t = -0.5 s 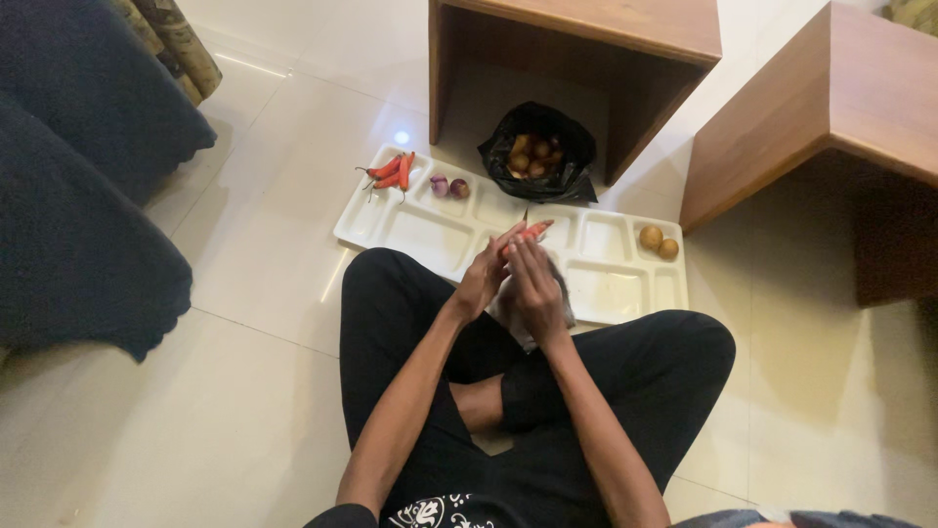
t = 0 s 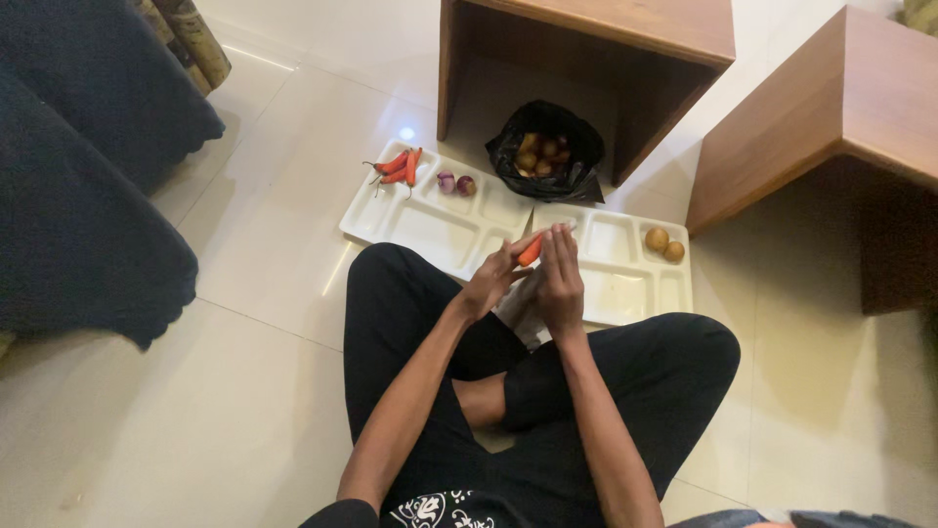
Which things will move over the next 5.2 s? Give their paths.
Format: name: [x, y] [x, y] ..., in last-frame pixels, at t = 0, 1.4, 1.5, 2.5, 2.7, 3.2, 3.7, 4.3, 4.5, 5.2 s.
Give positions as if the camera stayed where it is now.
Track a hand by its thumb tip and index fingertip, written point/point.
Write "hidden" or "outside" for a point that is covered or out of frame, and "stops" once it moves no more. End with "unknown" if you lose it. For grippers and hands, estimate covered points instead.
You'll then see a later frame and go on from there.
left hand: [506, 242]/[542, 232] [505, 238]/[533, 231] [504, 237]/[533, 231] [490, 231]/[530, 230] [489, 231]/[532, 232] [488, 232]/[535, 233] [490, 231]/[533, 230] [488, 231]/[532, 231] [488, 232]/[533, 233] [479, 228]/[533, 232]
right hand: [551, 260]/[549, 231] [535, 266]/[526, 242] [538, 263]/[532, 238] [515, 278]/[501, 251] [532, 266]/[526, 237] [521, 274]/[510, 246] [517, 278]/[502, 250] [508, 280]/[500, 253] [531, 265]/[523, 238] [540, 264]/[533, 236]

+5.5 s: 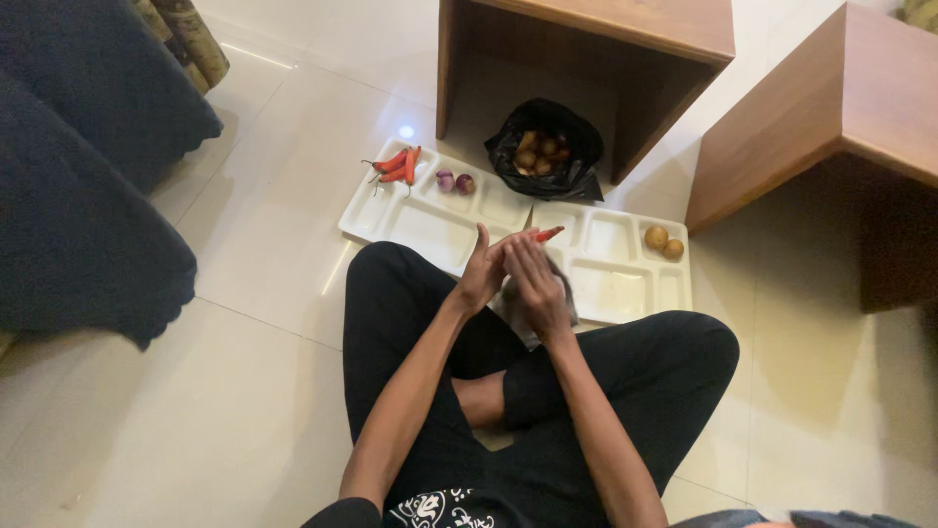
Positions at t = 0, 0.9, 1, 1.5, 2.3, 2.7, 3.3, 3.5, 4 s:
right hand: [522, 270]/[509, 245] [522, 270]/[510, 246] [541, 262]/[534, 233] [516, 271]/[504, 248] [555, 268]/[548, 230] [512, 280]/[505, 252] [525, 281]/[510, 254] [551, 272]/[545, 240] [533, 275]/[521, 244]

